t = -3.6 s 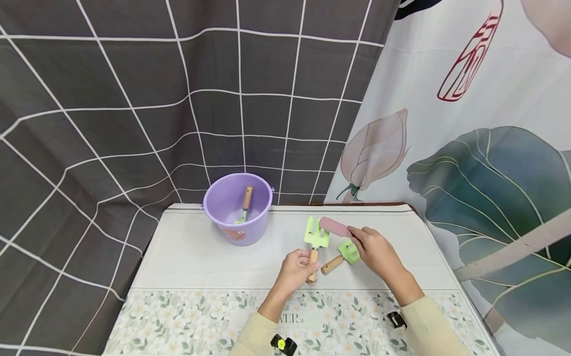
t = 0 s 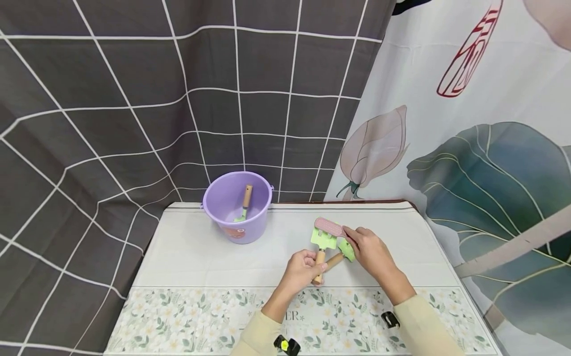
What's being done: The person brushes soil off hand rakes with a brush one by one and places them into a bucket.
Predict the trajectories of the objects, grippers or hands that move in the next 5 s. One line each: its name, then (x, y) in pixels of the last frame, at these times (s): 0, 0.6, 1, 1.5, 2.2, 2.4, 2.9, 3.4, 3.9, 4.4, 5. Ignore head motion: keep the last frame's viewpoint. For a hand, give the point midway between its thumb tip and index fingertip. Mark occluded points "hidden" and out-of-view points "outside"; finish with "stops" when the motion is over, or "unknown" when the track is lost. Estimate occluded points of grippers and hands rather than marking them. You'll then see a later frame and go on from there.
pink cleaning brush: (343, 231) (343, 231) (346, 232) (339, 243) (344, 228) (346, 227) (341, 234) (345, 225) (341, 236) (345, 226) (337, 234)

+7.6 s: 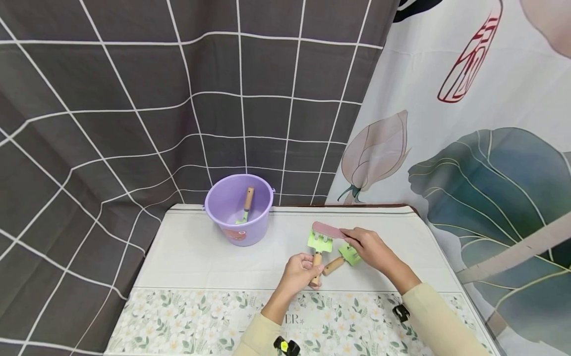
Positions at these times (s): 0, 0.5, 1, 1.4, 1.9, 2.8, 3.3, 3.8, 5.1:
pink cleaning brush: (341, 233) (339, 244) (340, 233) (341, 228) (346, 224) (354, 233) (351, 240) (346, 243) (332, 247)
left hand: (325, 266) (326, 265) (325, 266) (325, 267) (325, 267) (315, 262) (313, 260) (313, 261) (319, 264)
right hand: (347, 236) (344, 246) (345, 236) (346, 229) (352, 226) (362, 237) (360, 243) (354, 246) (338, 249)

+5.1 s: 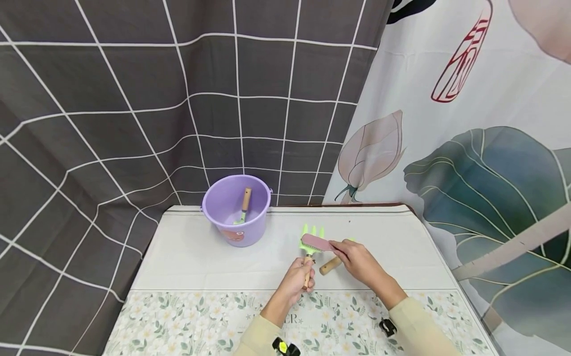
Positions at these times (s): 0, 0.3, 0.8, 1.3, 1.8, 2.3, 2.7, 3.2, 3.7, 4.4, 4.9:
pink cleaning brush: (329, 246) (333, 241) (336, 228) (336, 229) (328, 246) (329, 241) (332, 233) (336, 226) (330, 242) (329, 240) (335, 228)
right hand: (336, 248) (339, 243) (341, 230) (342, 231) (333, 248) (334, 243) (337, 236) (341, 228) (335, 243) (334, 241) (340, 230)

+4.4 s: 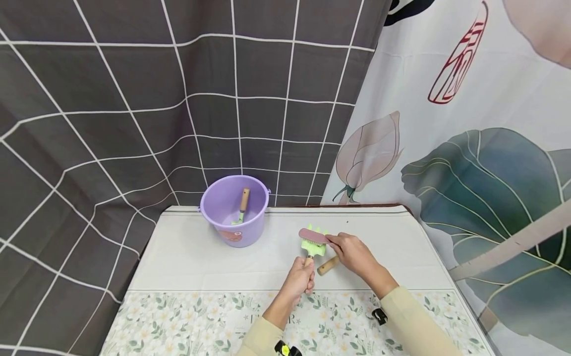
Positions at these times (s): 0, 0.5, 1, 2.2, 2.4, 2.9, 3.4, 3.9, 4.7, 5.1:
pink cleaning brush: (327, 240) (333, 228) (326, 244) (337, 228) (333, 235) (334, 242) (337, 234) (341, 229) (327, 239) (331, 229)
right hand: (332, 241) (337, 230) (332, 245) (341, 231) (338, 237) (339, 245) (342, 236) (346, 231) (332, 241) (336, 232)

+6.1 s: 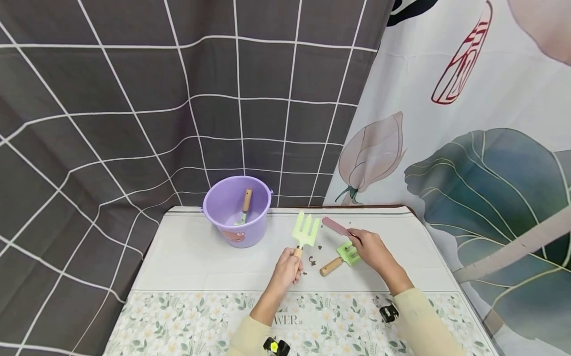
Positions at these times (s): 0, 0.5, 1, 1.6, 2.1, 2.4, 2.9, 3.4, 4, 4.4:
green hand rake with wooden handle: (301, 245) (285, 230) (264, 216) (237, 207) (230, 205) (231, 210) (231, 217) (234, 218) (237, 211) (245, 208)
pink cleaning brush: (346, 231) (348, 237) (346, 244) (346, 252) (349, 262) (352, 263) stops
left hand: (304, 257) (288, 242) (262, 225) (233, 215) (224, 210) (226, 208) (232, 213) (233, 216) (242, 209) (241, 206)
right hand: (353, 234) (357, 240) (355, 248) (354, 255) (358, 265) (360, 267) stops

